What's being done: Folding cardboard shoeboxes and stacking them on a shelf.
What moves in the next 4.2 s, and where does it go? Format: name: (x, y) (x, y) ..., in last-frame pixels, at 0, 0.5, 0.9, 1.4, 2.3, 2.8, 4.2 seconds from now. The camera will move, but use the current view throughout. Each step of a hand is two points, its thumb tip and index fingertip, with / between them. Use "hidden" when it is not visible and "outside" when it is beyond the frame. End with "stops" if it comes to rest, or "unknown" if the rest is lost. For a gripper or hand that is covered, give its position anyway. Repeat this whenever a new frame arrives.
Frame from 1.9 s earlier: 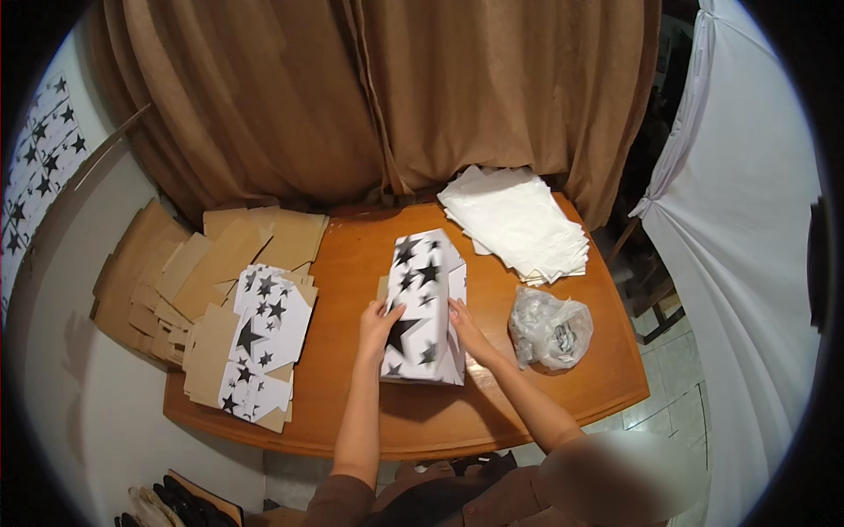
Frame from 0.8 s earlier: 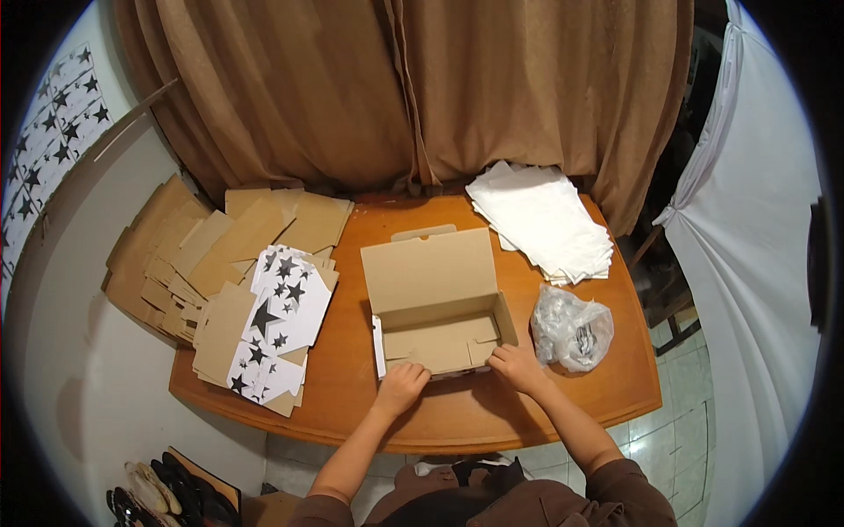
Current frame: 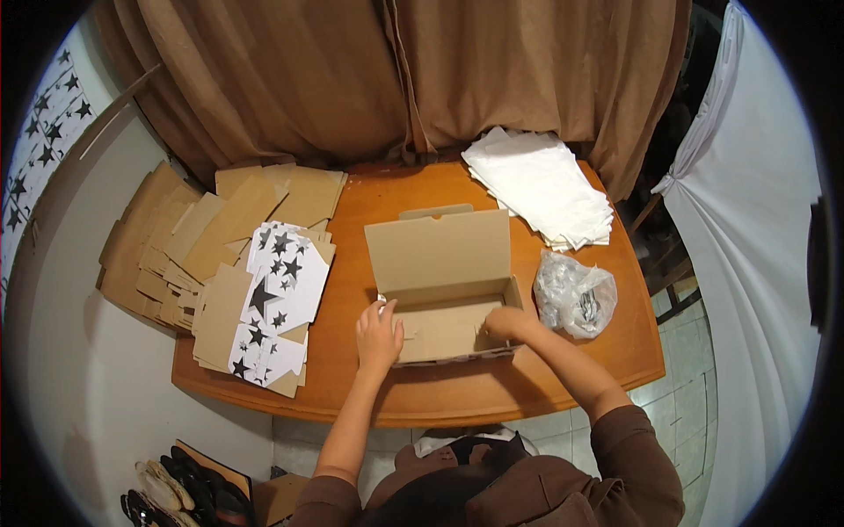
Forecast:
star-patterned cardboard shoebox: (443, 292) (446, 284) (443, 289) (442, 289) (467, 249) stops
white tissue paper sheet: hidden hidden hidden hidden hidden (543, 176) (601, 187)
left hand: (401, 322)/(395, 310) (382, 325)/(380, 319) (383, 329)/(383, 320) (384, 326)/(384, 317) (546, 272)/(549, 259) (536, 245)/(533, 235) (547, 193)/(540, 186)
right hand: (487, 332)/(487, 330) (447, 337)/(423, 338) (434, 347)/(409, 345) (490, 342)/(493, 341) (550, 256)/(545, 246) (541, 239)/(540, 223) (627, 146)/(624, 139)

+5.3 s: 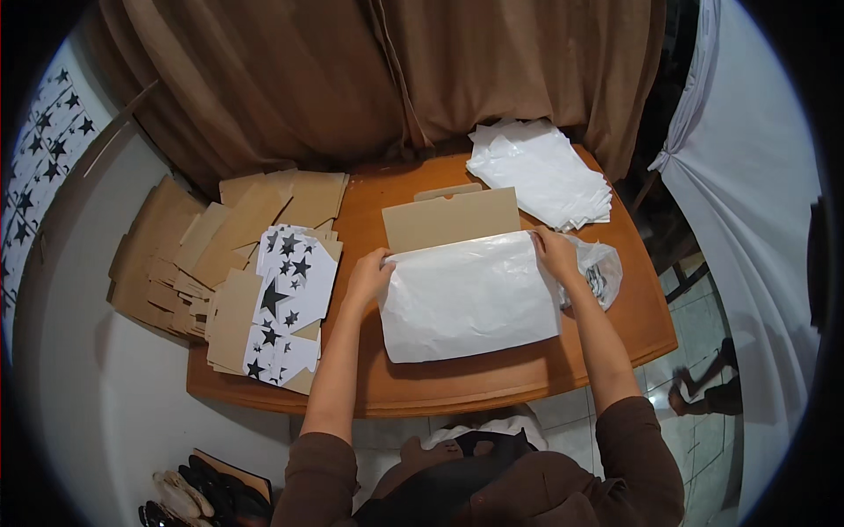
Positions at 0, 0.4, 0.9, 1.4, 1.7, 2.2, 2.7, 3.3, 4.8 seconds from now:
white tissue paper sheet: (468, 296) (463, 292) (465, 296) (459, 315) (468, 316) (455, 318) (461, 311) stops
left hand: (391, 264)/(389, 254) (397, 263)/(393, 259) (461, 326)/(461, 290) (445, 348)/(441, 302) (431, 351)/(433, 303) (398, 339)/(405, 306) (497, 306)/(496, 290) (575, 318)/(574, 302) (467, 301)/(464, 296)
right hand: (534, 234)/(537, 232) (495, 271)/(484, 247) (478, 310)/(462, 292) (482, 342)/(455, 311) (523, 329)/(489, 297) (498, 315)/(484, 298) (504, 308)/(491, 299) (577, 298)/(567, 283) (491, 292)/(488, 286)

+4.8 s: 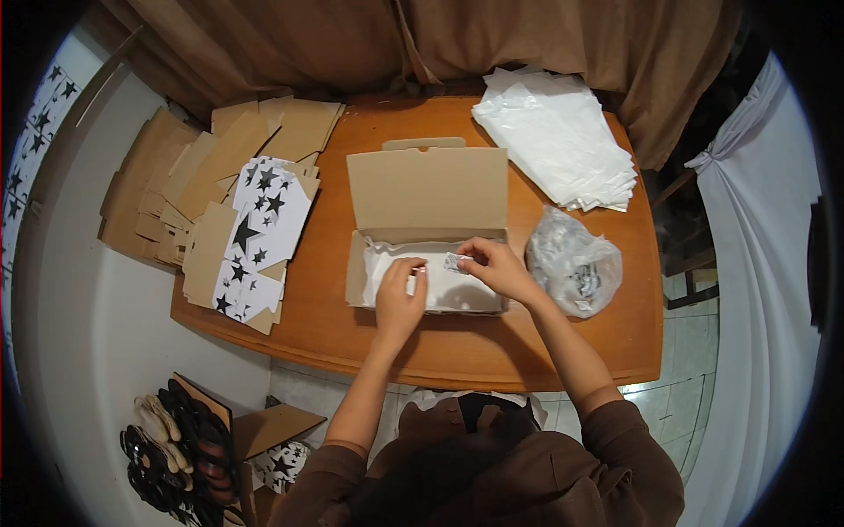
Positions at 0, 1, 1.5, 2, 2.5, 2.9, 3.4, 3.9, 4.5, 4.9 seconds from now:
star-patterned cardboard shoebox: (429, 233) (445, 234) (445, 232) (438, 232) (438, 229) (435, 233) (434, 233) (431, 233) stops
small silica gel packet: (454, 262) (401, 267) stops
left hand: (425, 271)/(424, 264) (376, 290)/(368, 299) (373, 284)/(365, 289) (370, 281)/(362, 290) (372, 278)/(363, 294) (383, 284)/(374, 267) (493, 319)/(498, 301) (486, 314)/(483, 311) stops
right hand: (458, 265)/(458, 256) (374, 235)/(379, 237) (373, 239)/(372, 238) (375, 324)/(362, 306) (376, 308)/(366, 288) (423, 323)/(420, 301) (533, 309)/(525, 292) (518, 300)/(499, 292) (506, 293)/(489, 286) (510, 269)/(506, 262)

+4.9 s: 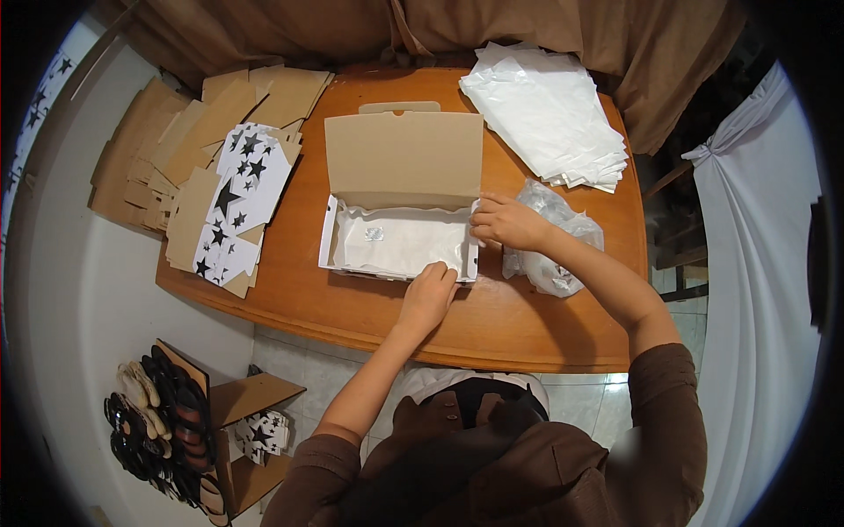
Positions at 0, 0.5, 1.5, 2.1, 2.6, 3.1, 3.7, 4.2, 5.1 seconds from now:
star-patterned cardboard shoebox: (402, 200) (401, 198) (393, 203) (386, 223) (396, 234) stops
left hand: (456, 287)/(450, 280) (389, 261)/(388, 253) (364, 239)/(364, 219) (360, 169)/(359, 134) (350, 230)/(366, 220) (360, 253)/(373, 240) (358, 264)/(374, 247) (360, 266)/(371, 253) (359, 274)/(364, 263)
right hand: (485, 240)/(481, 233) (447, 251)/(430, 240) (415, 167)/(407, 141) (424, 168)/(416, 160) (398, 297)/(394, 283) (416, 298)/(402, 281) (414, 275)/(400, 250) (419, 277)/(405, 254) (429, 289)/(421, 272)

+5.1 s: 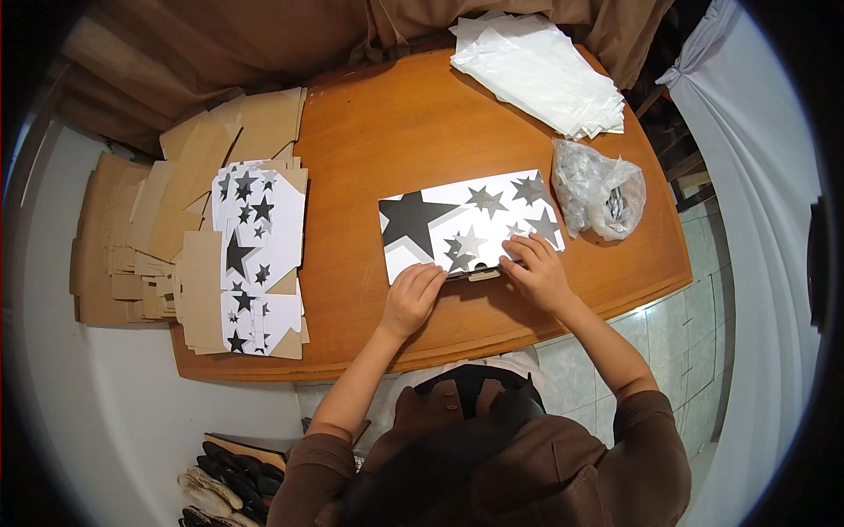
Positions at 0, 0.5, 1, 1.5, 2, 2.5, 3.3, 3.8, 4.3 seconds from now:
star-patterned cardboard shoebox: (470, 227) (468, 227) (468, 226) (469, 226) (470, 226) (470, 228) (462, 224) (466, 210) (470, 203)
left hand: (437, 285)/(443, 272) (437, 285)/(443, 275) (471, 293)/(470, 282) (468, 285)/(467, 278) (465, 282)/(473, 272) (474, 273)/(470, 264) (474, 263)/(463, 262) (424, 250)/(419, 227) (464, 294)/(425, 231)
right hand: (513, 274)/(506, 260) (510, 269)/(505, 261) (498, 286)/(499, 279) (497, 287)/(494, 279) (499, 280)/(496, 273) (490, 271)/(491, 259) (495, 190)/(510, 174) (515, 231)/(526, 227) (531, 227)/(528, 204)

